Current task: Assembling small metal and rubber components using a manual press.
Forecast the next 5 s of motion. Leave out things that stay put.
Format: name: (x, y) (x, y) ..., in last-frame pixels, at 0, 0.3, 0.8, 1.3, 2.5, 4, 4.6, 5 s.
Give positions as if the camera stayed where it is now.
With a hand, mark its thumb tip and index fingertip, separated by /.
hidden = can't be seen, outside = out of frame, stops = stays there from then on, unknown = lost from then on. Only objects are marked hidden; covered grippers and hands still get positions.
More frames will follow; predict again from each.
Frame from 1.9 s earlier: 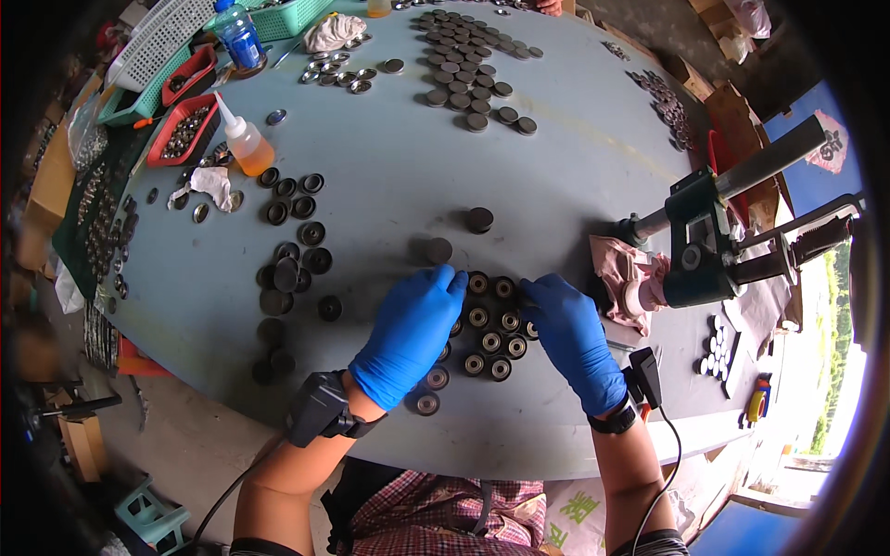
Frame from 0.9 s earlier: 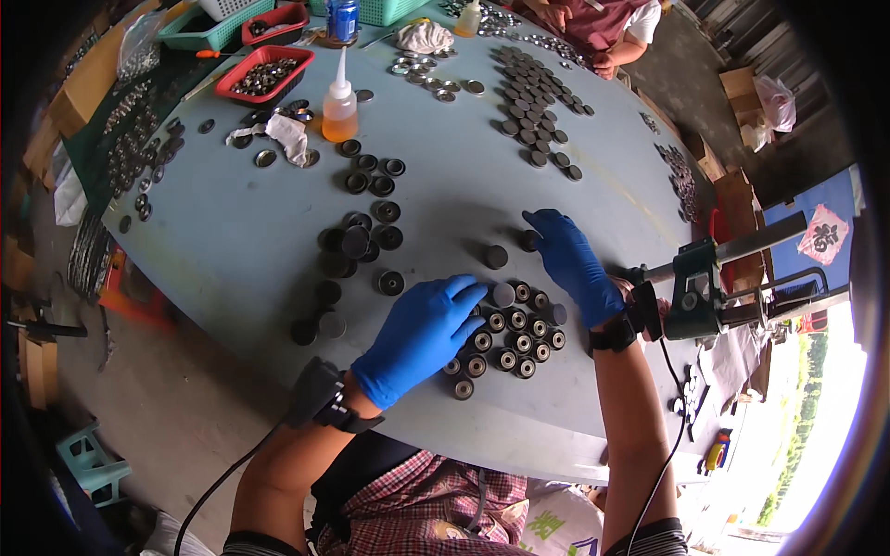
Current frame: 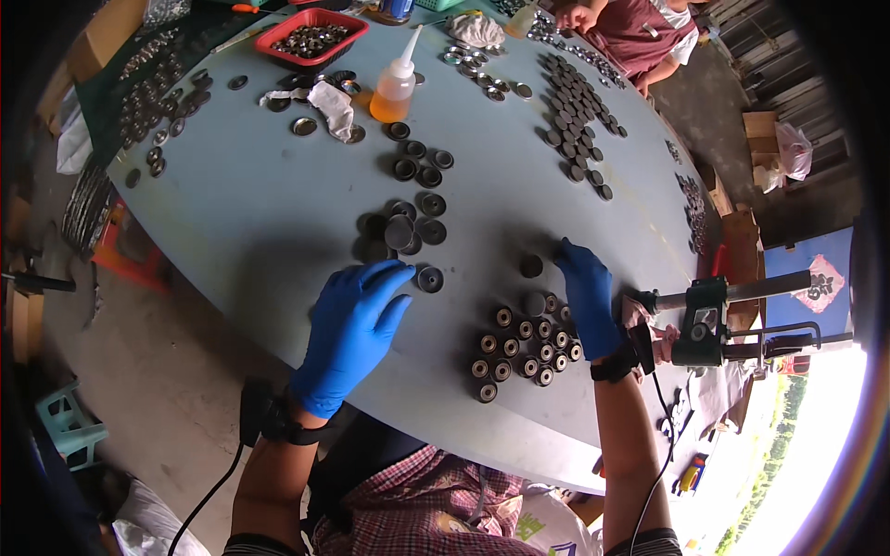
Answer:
black round cap: (430, 279) (430, 279) (430, 279) (555, 391) (578, 387) (583, 366) stops
left hand: (404, 299)/(410, 270) (419, 302)/(425, 274) (389, 305)/(384, 266) (371, 283)/(373, 274) (482, 326)/(497, 298) (398, 248)/(409, 227) (387, 323)/(389, 298) (390, 331)/(405, 299)
right hand: (558, 261)/(561, 245) (553, 256)/(557, 239) (442, 292)/(446, 265) (556, 390)/(551, 379) (561, 400)/(574, 378) (439, 238)/(443, 225) (431, 295)/(428, 279) (425, 279)/(430, 271)

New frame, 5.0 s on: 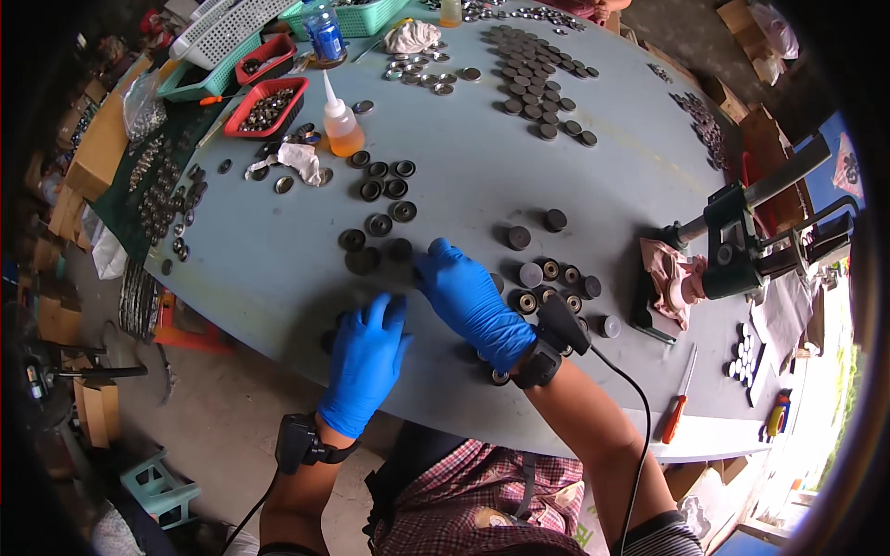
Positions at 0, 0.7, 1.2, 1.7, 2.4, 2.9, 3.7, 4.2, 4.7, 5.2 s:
black capped wheel: hidden hidden (510, 374) (503, 373) (534, 384) (620, 376) stops
black capped wheel: hidden (420, 318) (484, 350) hidden hidden (501, 374) hidden hidden hidden hidden
black round cap: hidden hidden (388, 310) (388, 310) (388, 310) (388, 310) (408, 315) (458, 338) (558, 350) (567, 367)
left hand: (401, 334)/(404, 303) (422, 334)/(425, 299) (476, 359)/(480, 326) (474, 367)/(486, 336) (476, 376)/(483, 356) (505, 386)/(504, 361) (366, 337)/(350, 304) (386, 345)/(389, 313) (495, 357)/(498, 339) (509, 347)/(510, 340)
right hand: (423, 280)/(426, 272) (431, 388)/(426, 366) (503, 393)/(514, 364) (496, 391)/(504, 366) (533, 394)/(540, 377) (609, 373)/(634, 341) (422, 324)/(418, 311) (456, 355)/(453, 325) (552, 361)/(565, 336) (564, 379)/(567, 364)

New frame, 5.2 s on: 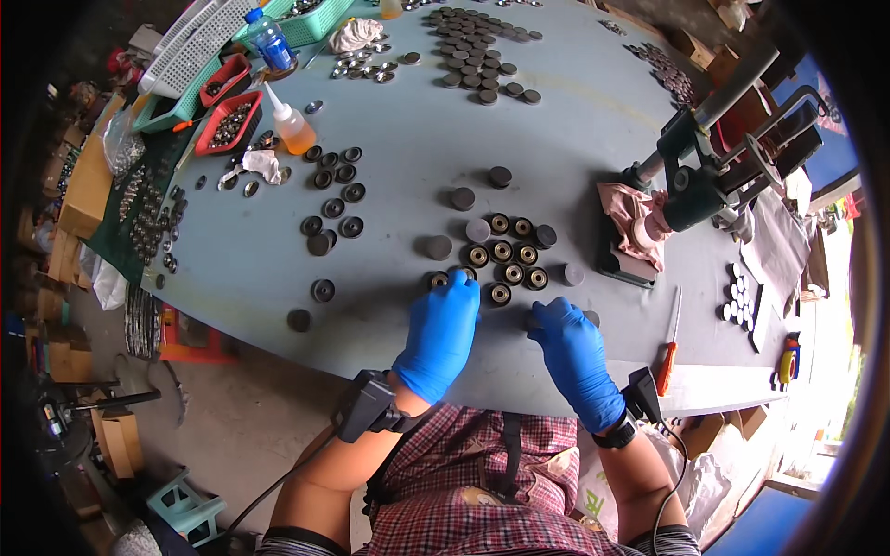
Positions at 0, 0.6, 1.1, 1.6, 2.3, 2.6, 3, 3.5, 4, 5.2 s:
black round cap: (535, 321) (530, 345) stops
black round cap: (299, 320) (299, 320) (307, 326) (329, 273) (447, 283) (439, 287) (443, 291) (429, 318) stops
black round cap: (323, 291) (323, 291) (338, 295) (406, 294) (515, 292) (511, 294) (514, 293) (515, 304) hidden (507, 312)
black round cap: (318, 243) (318, 243) (318, 243) (318, 243) (318, 243) (318, 243) (318, 243) (318, 243) (330, 246) (467, 272)
black round cap: (350, 227) (350, 227) (350, 227) (350, 227) (350, 227) (350, 227) (350, 227) (350, 227) (365, 228) (537, 274)
left hand: (470, 306)/(470, 299) (478, 350)/(461, 330) (321, 334)/(309, 311) (341, 288)/(326, 256) (442, 304)/(444, 275) (441, 304)/(443, 271) (447, 304)/(448, 273) (433, 325)/(415, 285) (337, 262)/(321, 235) (468, 286)/(464, 256)
right hand: (536, 335)/(536, 318) (515, 322)/(514, 288) (346, 310)/(345, 299) (372, 333)/(367, 319) (517, 314)/(521, 281) (519, 317)/(518, 287) (520, 315)/(522, 289) (529, 325)/(520, 297) (362, 235)/(363, 222) (546, 283)/(546, 261)

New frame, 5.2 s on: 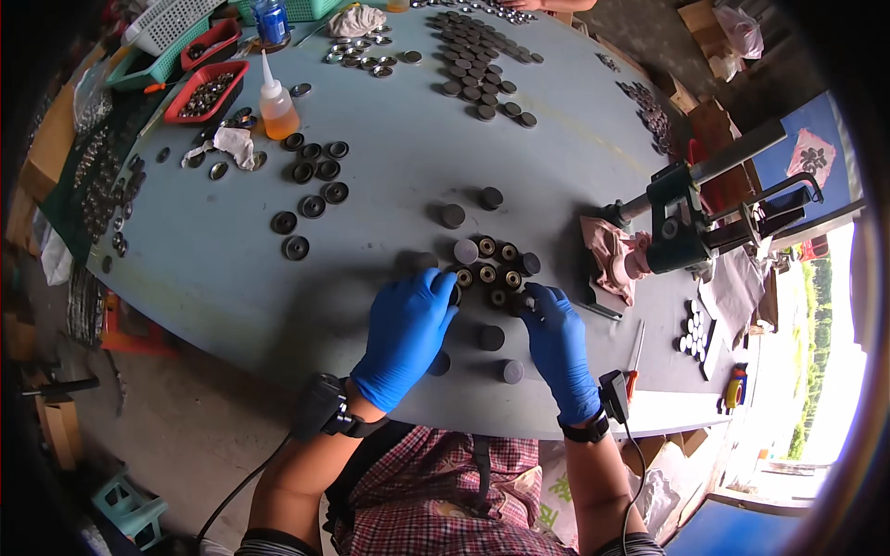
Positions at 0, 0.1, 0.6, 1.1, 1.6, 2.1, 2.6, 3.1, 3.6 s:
black round cap: (453, 295) (454, 295) (450, 304) (446, 314) stops
black round cap: (295, 247) (295, 247) (295, 247) (359, 271) (439, 300) hidden hidden hidden hidden
left hand: (451, 308)/(451, 277) (449, 311)/(449, 281) (437, 299)/(438, 297) (335, 259)/(316, 225) (427, 302)/(432, 294) (415, 297)/(425, 279) (369, 289)/(380, 277) (341, 278)/(352, 265) (321, 217)/(315, 205)
right hand: (526, 310)/(528, 289) (522, 313)/(525, 291) (524, 314)/(519, 310) (493, 325)/(493, 295) (439, 326)/(437, 281) (536, 282)/(540, 265) (523, 289)/(522, 267) (524, 291)/(520, 270) (541, 282)/(551, 251)

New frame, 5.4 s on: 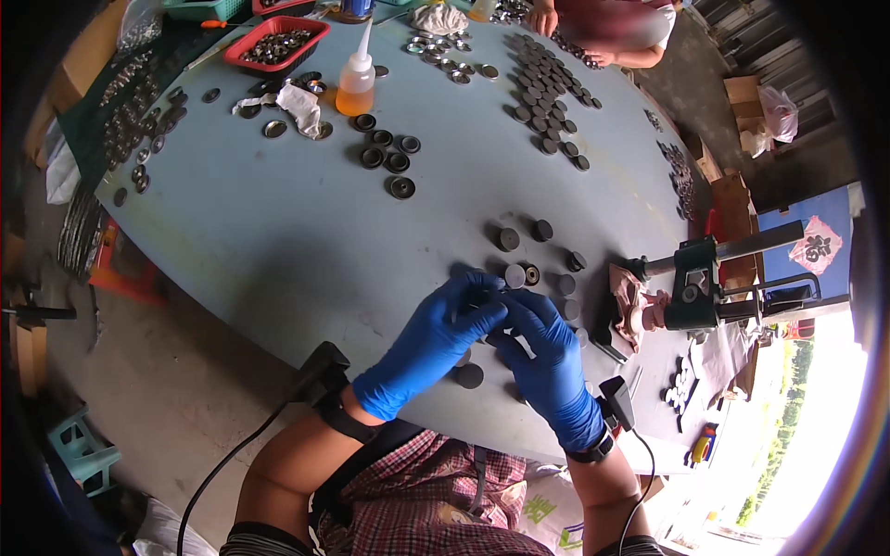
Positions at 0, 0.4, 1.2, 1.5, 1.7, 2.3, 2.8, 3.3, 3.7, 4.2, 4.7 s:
black capped wheel: (515, 275) (515, 275) (515, 275) (515, 275) (515, 275) (501, 264) (463, 253) stops
black round cap: (400, 186) (400, 186) (409, 188) (457, 244) (523, 325) hidden hidden hidden hidden hidden hidden
left hand: (494, 309)/(494, 284) (483, 300)/(481, 272) (403, 197)/(405, 182) (446, 249)/(443, 246) (515, 314)/(514, 311) (492, 288)/(508, 282) (437, 225)/(452, 209) (414, 188)/(407, 175) (527, 293)/(517, 301) (515, 285)/(517, 289) (447, 252)/(454, 238)
right hand: (501, 337)/(508, 294) (543, 307)/(547, 276) (539, 277)/(542, 256) (523, 309)/(538, 268) (520, 345)/(534, 309) (534, 337)/(540, 313) (529, 344)/(532, 317) (542, 343)/(555, 309) (526, 326)/(540, 287) (519, 310)/(529, 274) (552, 307)/(549, 279)

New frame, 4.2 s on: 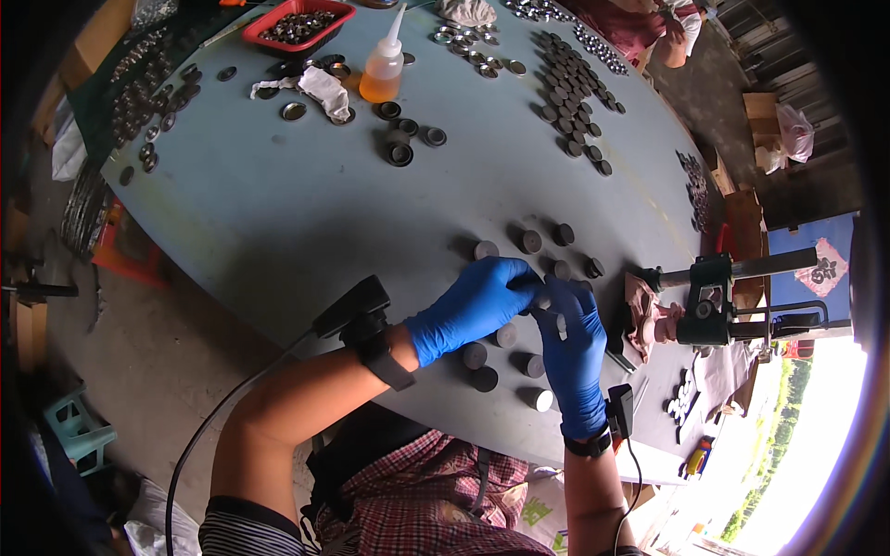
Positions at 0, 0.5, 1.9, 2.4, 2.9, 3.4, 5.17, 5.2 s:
black round cap: hidden hidden hidden hidden (366, 277) (386, 310) hidden hidden
black round cap: hidden hidden hidden hidden hidden (330, 281) (350, 295) (354, 294)
left hand: (535, 289)/(536, 292) (468, 251)/(476, 236) (193, 107)/(180, 91) (218, 114)/(214, 107) (350, 282)/(359, 258) (327, 281)/(332, 253) (356, 309)/(349, 273) (357, 309)/(350, 274)
right hand: (537, 315)/(551, 279) (570, 313)/(568, 284) (341, 289)/(318, 270) (389, 334)/(361, 315) (410, 315)/(397, 284) (401, 309)/(386, 295) (532, 326)/(541, 297) (549, 321)/(560, 291)

